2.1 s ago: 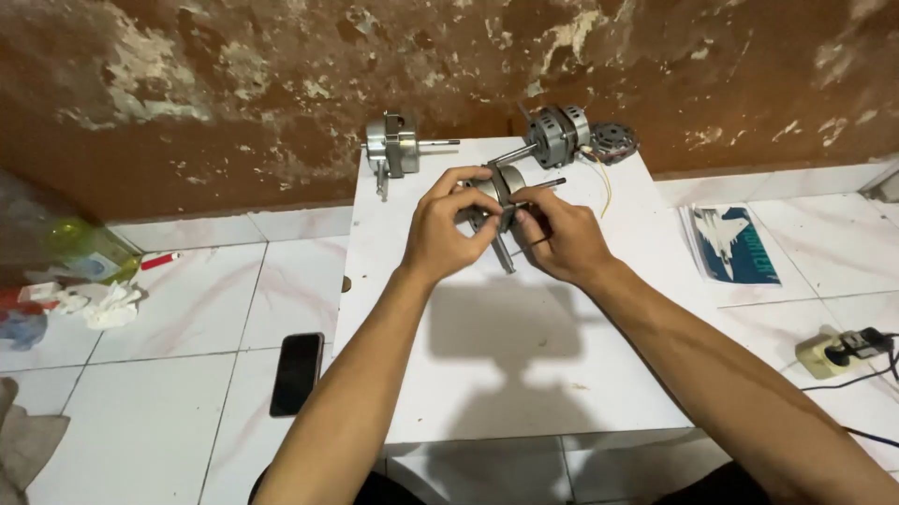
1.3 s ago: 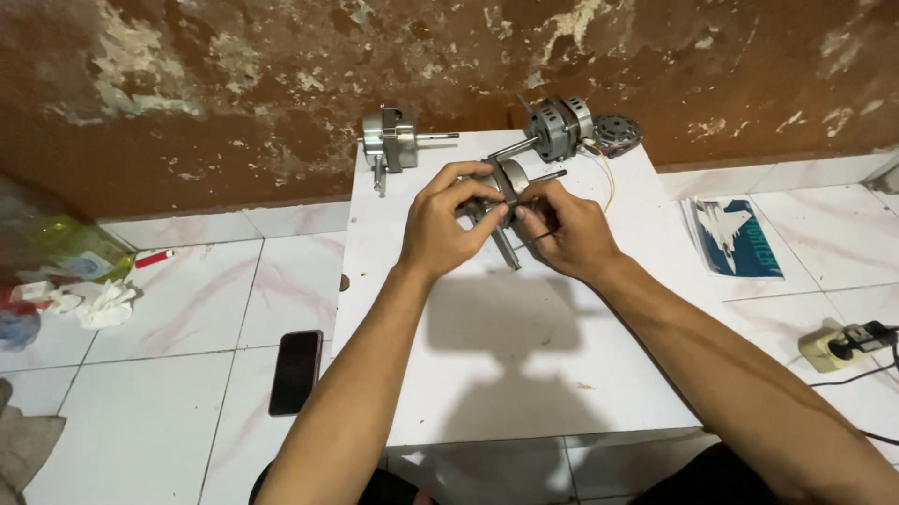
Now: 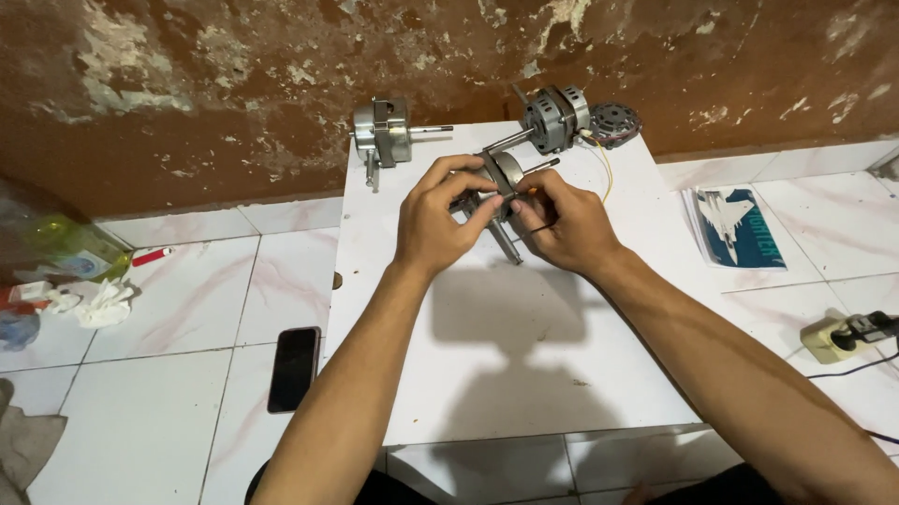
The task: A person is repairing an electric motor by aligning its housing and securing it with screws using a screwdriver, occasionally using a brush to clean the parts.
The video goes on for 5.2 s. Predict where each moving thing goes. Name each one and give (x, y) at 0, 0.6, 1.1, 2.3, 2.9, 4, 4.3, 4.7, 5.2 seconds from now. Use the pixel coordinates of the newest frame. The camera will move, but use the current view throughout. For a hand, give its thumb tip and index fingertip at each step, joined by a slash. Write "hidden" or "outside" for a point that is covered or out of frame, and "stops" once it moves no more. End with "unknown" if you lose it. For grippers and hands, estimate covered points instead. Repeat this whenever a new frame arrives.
silver electric fan motor: (494, 184) (495, 182) (499, 186) (496, 184) (496, 184) (494, 181) (492, 182) (482, 178) (477, 176)
red-handled screwdriver: (544, 227) (544, 227) (546, 230) (572, 196) (567, 194) (590, 171) (582, 167) (571, 162) (567, 170)
left hand: (495, 200)/(495, 189) (501, 203)/(495, 191) (501, 212)/(502, 194) (492, 200)/(486, 186) (493, 198)/(488, 190) (491, 195)/(486, 187) (488, 192)/(483, 182) (476, 184)/(471, 176) (468, 180)/(464, 175)
right hand: (516, 205)/(521, 190) (517, 207)/(519, 193) (533, 203)/(539, 180) (547, 184)/(554, 180) (540, 187)/(545, 187) (589, 156)/(611, 142) (607, 135)/(586, 153) (573, 165)/(581, 149) (571, 164)/(573, 161)

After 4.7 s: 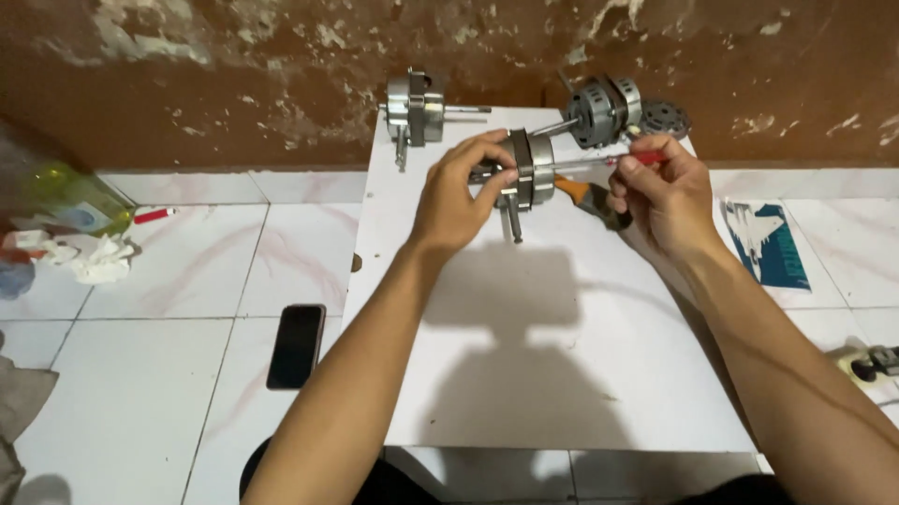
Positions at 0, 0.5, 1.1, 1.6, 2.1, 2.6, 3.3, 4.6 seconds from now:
red-handled screwdriver: (618, 160) (612, 168) (610, 169) (605, 175) (590, 176) (561, 188) (548, 187) (568, 192)
left hand: (515, 174)/(511, 165) (507, 169)/(504, 163) (505, 165)/(500, 160) (503, 168)/(499, 161) (497, 168)/(496, 162) (528, 189)/(496, 173) (538, 190)/(527, 133) (553, 206)/(528, 133)
right hand: (620, 163)/(631, 147) (619, 162)/(620, 159) (618, 165)/(618, 180) (612, 170)/(615, 177) (604, 172)/(604, 188) (573, 193)/(559, 183) (563, 195)/(576, 205) (567, 203)/(573, 211)

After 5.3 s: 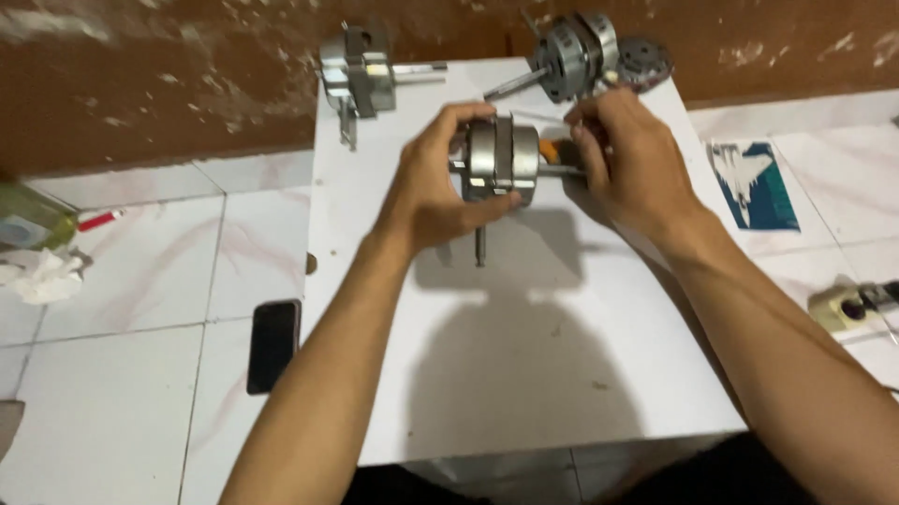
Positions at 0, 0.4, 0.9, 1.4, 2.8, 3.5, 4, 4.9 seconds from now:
silver electric fan motor: (500, 159) (500, 162) (502, 161) (502, 162) (501, 169) (465, 158) (375, 132) (363, 136)
red-handled screwdriver: (562, 122) (563, 130) (560, 127) (559, 132) (587, 129) (598, 128) (590, 142) (576, 166)
orange-handled paintbrush: (551, 149) (551, 149) (551, 149) (551, 149) (551, 149) (551, 149) (551, 149) (530, 164)
left hand: (519, 208)/(491, 113) (523, 207)/(487, 119) (524, 206)/(489, 119) (525, 207)/(490, 121) (524, 206)/(505, 113) (468, 165)/(458, 115) (301, 109)/(387, 95) (292, 119)/(388, 103)
right hand: (578, 129)/(574, 120) (580, 132)/(577, 127) (576, 130)/(578, 125) (568, 133)/(572, 128) (575, 157)/(578, 138) (582, 153)/(602, 91) (604, 131)/(596, 104) (549, 165)/(564, 143)

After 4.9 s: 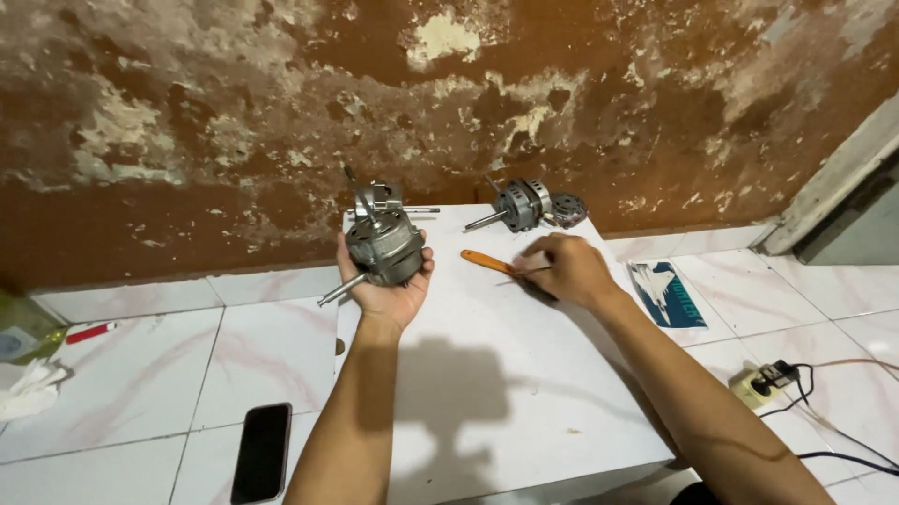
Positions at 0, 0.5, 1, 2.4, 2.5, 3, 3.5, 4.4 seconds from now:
silver electric fan motor: (385, 247) (373, 247) (380, 241) (390, 245) (387, 241) (390, 238) (397, 240) (470, 259)
red-handled screwdriver: (534, 269) (523, 255) hidden hidden hidden hidden hidden (625, 226)
orange-handled paintbrush: (503, 267) (528, 226) (472, 357) (492, 245) (487, 228) (524, 236) (605, 246) (655, 204)
left hand: (337, 235)/(403, 226) (329, 237)/(393, 224) (333, 232)/(395, 221) (344, 230)/(410, 222) (338, 230)/(405, 219) (340, 225)/(409, 217) (351, 221)/(410, 217) (496, 275)/(471, 229)
right hand: (515, 269)/(524, 254) (519, 234)/(514, 230) (494, 391)/(499, 395) (495, 256)/(479, 250) (485, 244)/(472, 239) (514, 258)/(501, 250) (604, 259)/(583, 260) (642, 204)/(640, 202)

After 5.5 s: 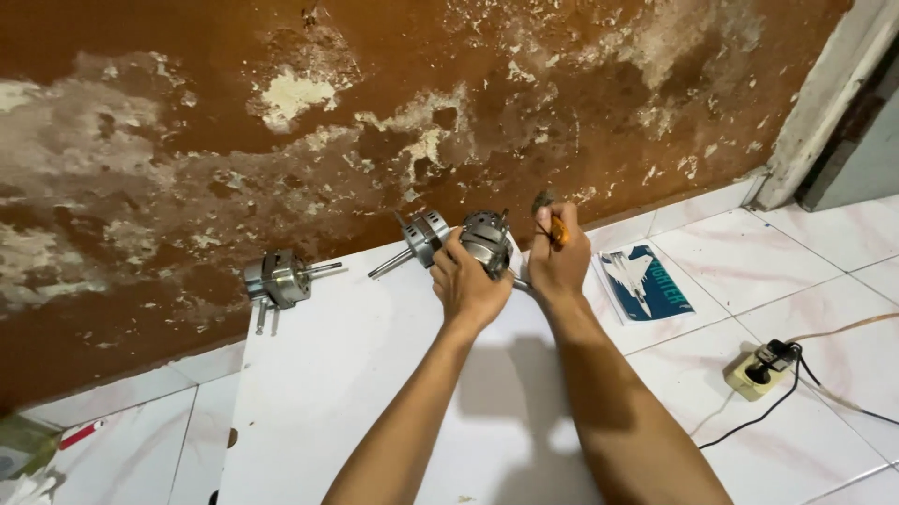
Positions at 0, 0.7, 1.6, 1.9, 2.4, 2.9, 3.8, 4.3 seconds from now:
silver electric fan motor: (278, 279) (290, 269) (329, 304) (326, 305) (327, 304) (327, 307) (342, 311) (342, 311)
red-handled screwdriver: (541, 236) (458, 296) (408, 375) (406, 395) (433, 420) (408, 333) (393, 300) (398, 300)
orange-handled paintbrush: (552, 222) (471, 254) (408, 339) (401, 345) (403, 338) (404, 368) stops
left hand: (514, 273)/(459, 231) (324, 277)/(269, 246) (292, 286)/(306, 273) (318, 293)/(313, 270) (346, 311)/(315, 273) (335, 309)/(315, 273) (332, 320)/(328, 275) (334, 322)/(331, 278)
right hand: (541, 211)/(541, 217) (446, 264)/(449, 258) (411, 408)/(383, 342) (392, 381)/(380, 352) (392, 407)/(387, 354) (384, 358)/(398, 337) (402, 301)/(400, 301) (401, 305)/(403, 305)

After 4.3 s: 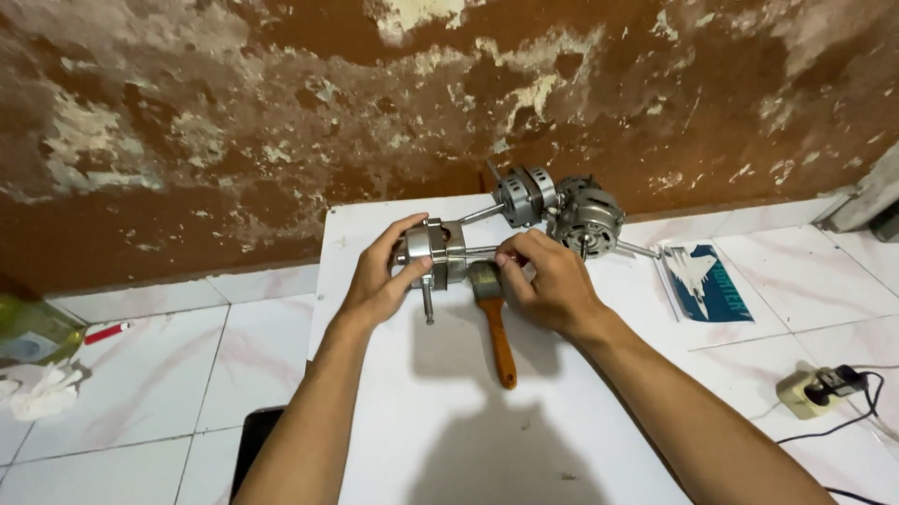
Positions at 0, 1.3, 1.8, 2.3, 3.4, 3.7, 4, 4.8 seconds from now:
red-handled screwdriver: (496, 252) (494, 259) (495, 263) (490, 263) (523, 258) stops
left hand: (431, 263)/(427, 215) (432, 262)/(428, 216) (444, 257)/(437, 216) (444, 254)/(438, 219) (450, 262)/(439, 219) stops
right hand: (499, 259)/(499, 258) (499, 259)/(504, 262) (493, 266)/(496, 266) (491, 260)/(499, 264) (516, 275)/(517, 231) (531, 228)/(521, 238) (527, 248)/(533, 239) (530, 250)/(529, 250)

